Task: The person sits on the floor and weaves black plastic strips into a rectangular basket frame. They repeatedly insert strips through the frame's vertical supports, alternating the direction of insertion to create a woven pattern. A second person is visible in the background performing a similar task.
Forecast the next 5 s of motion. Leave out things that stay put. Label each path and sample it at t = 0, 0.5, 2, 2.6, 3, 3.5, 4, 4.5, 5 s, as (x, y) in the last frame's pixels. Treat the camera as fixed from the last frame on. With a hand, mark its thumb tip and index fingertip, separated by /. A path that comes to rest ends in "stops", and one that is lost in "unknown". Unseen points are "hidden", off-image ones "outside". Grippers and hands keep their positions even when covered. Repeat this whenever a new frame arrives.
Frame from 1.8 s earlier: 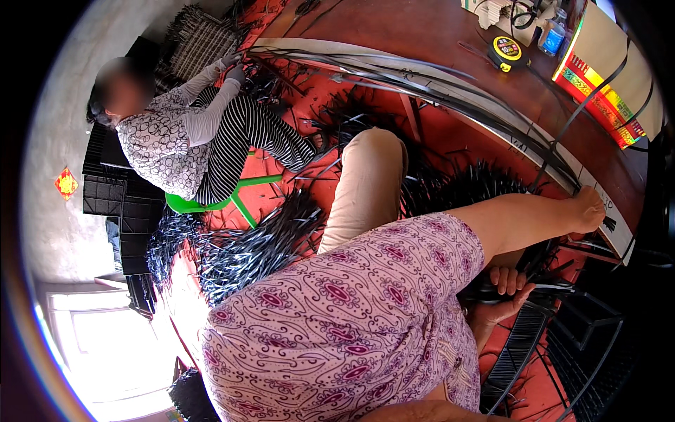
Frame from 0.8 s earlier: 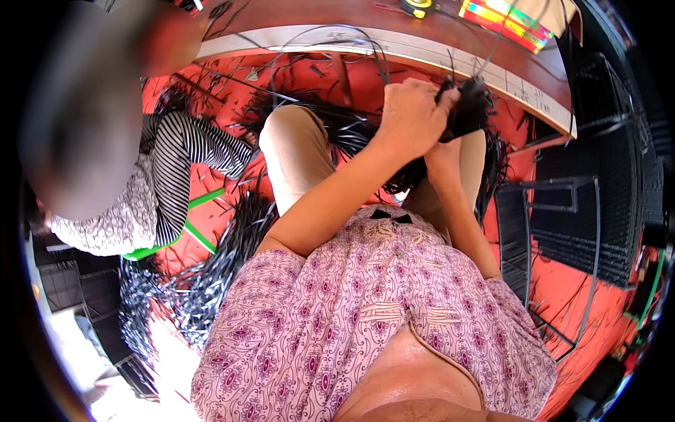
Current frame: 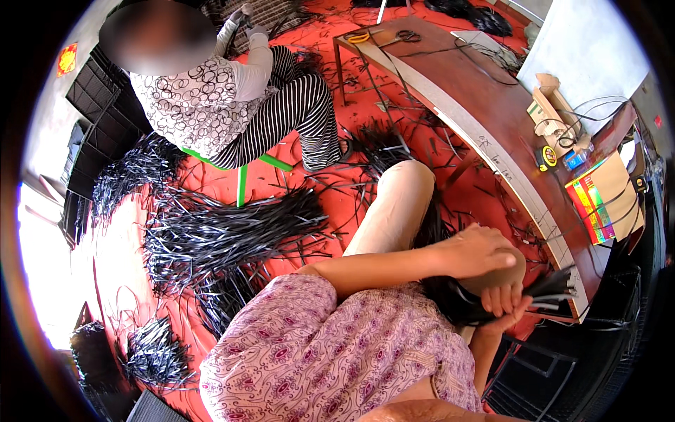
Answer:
small bunch of long black strips: hidden hidden (363, 75) (494, 153) (485, 164) (481, 163) stops
left hand: (509, 259)/(506, 247) (438, 190)/(435, 192) (355, 127)/(354, 135) (489, 306)/(462, 309) (488, 305)/(470, 306) (487, 302)/(469, 303) stops
right hand: (532, 293)/(517, 300) (530, 310)/(517, 316) stops

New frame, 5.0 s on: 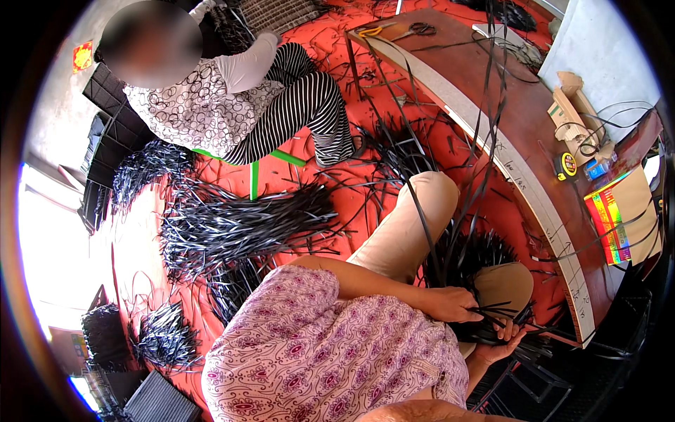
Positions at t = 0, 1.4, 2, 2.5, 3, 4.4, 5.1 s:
small bunch of long black strips: (487, 169) (488, 172) (488, 172) (487, 172) (486, 172) (333, 121) (258, 166)
left hand: (479, 320)/(465, 318) (478, 321)/(465, 318) (478, 321)/(466, 318) (477, 320)/(467, 317) (477, 320)/(466, 317) (315, 152)/(283, 130) (290, 160)/(293, 164)

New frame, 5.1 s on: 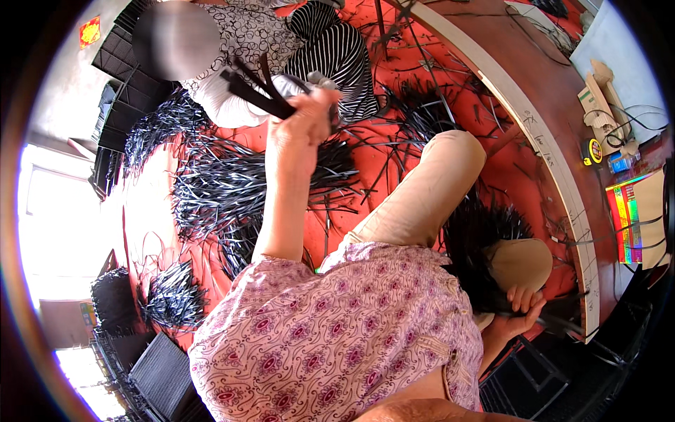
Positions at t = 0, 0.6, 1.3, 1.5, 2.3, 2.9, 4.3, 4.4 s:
thick bundle of black plastic strips: (487, 295) (528, 249) (535, 265) (530, 256) (495, 306) (497, 306) hidden hidden
small bunch of long black strips: (290, 103) (496, 165) (505, 117) (473, 104) (479, 171) (560, 191) (523, 150) (523, 149)
left hand: (326, 99)/(329, 103) (506, 249)/(507, 246) (513, 204)/(526, 202) (511, 182)/(510, 170) (533, 246)/(527, 245) (595, 286)/(593, 274) (577, 297)/(575, 296) (577, 297)/(575, 296)
right hand: (548, 297)/(534, 307) (524, 229)/(525, 223) (533, 250)/(537, 243) (526, 232)/(524, 230) (538, 318)/(533, 315) (529, 317)/(524, 315) unknown

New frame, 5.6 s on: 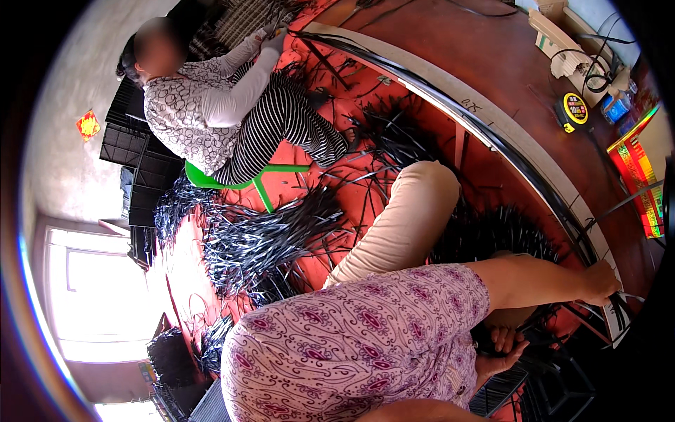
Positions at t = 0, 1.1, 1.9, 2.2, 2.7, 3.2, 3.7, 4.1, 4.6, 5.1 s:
thick bundle of black plastic strips: (483, 338) (484, 337) (485, 339) (473, 319) (465, 287) (444, 292) (448, 303) (445, 306) (426, 319) (433, 320)
small bunch of long black strips: (475, 127) (503, 140) (479, 118) (529, 146) (472, 176) hidden hidden hidden hidden hidden
small bunch of long black strips: hidden hidden hidden hidden hidden hidden (159, 102) (159, 102) (260, 146) (284, 159)
left hand: (605, 304)/(606, 292) (606, 298)/(607, 289) (611, 298)/(611, 289) (600, 294)/(599, 283) (481, 229)/(498, 252) (461, 254)/(471, 246) (468, 288)/(480, 279) (377, 244)/(368, 214) (265, 139)/(239, 114) (315, 165)/(302, 154)
right hand: (531, 343)/(521, 340) (531, 340)/(519, 340) (532, 333)/(519, 336) (533, 325)/(527, 323) (467, 260)/(477, 257) (434, 274)/(455, 254) (478, 289)/(481, 279) (496, 306)/(494, 304) (475, 314)/(474, 314) (484, 325)/(481, 325)

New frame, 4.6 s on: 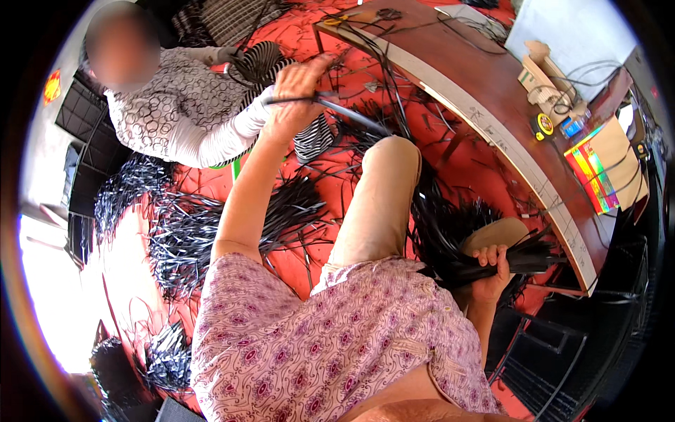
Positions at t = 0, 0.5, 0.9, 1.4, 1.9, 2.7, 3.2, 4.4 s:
thick bundle of black plastic strips: (462, 269) (467, 269) (481, 281) (490, 292) (490, 281) (488, 295) stops
small bunch of long black strips: (306, 101) (334, 118) (450, 180) (556, 195) (527, 162) (502, 149) (502, 144) (531, 234)
left hand: (321, 94)/(317, 59) (365, 130)/(356, 117) (496, 220)/(474, 231) (573, 254)/(573, 243) (558, 231)/(554, 227) (557, 236)/(554, 235) (558, 236)/(555, 234) (529, 260)/(531, 250)
right hand: (505, 252)/(502, 254) (510, 262)/(506, 265) (521, 283)/(515, 284) (520, 304)/(511, 304) (524, 294)/(514, 297) (527, 297)/(518, 298) (528, 296)/(519, 297) (527, 290)/(523, 280)

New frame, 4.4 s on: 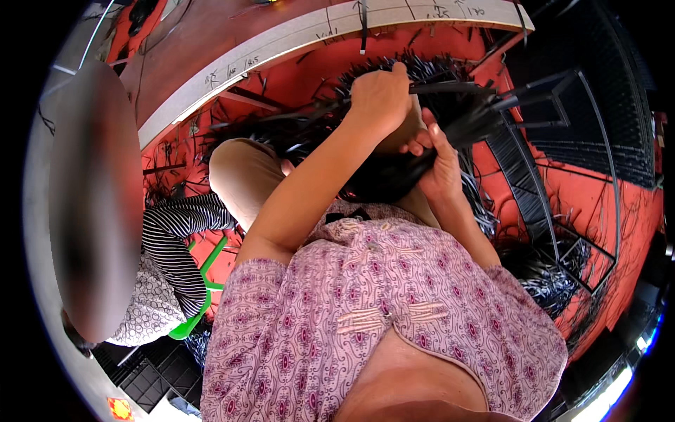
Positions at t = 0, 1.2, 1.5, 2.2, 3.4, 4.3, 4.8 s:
thick bundle of black plastic strips: (406, 172) (371, 193) (377, 179) (381, 174) (402, 168) (405, 153) (409, 153)
small bunch of long black strips: hidden (93, 302) (93, 302) (157, 270) (266, 82) (260, 83) (260, 97)
left hand: (408, 90)/(398, 79) (269, 227)/(237, 189) (133, 309)/(133, 358) (159, 271)/(123, 293) (447, 24)/(426, 28) (455, 36)/(450, 36) (453, 35)/(446, 31)
right hand: (435, 126)/(425, 116) (401, 141)/(397, 143) (409, 124)/(403, 129) (405, 120)/(403, 128) (443, 133)/(434, 143) (448, 114)/(443, 129) (440, 109)/(439, 125)

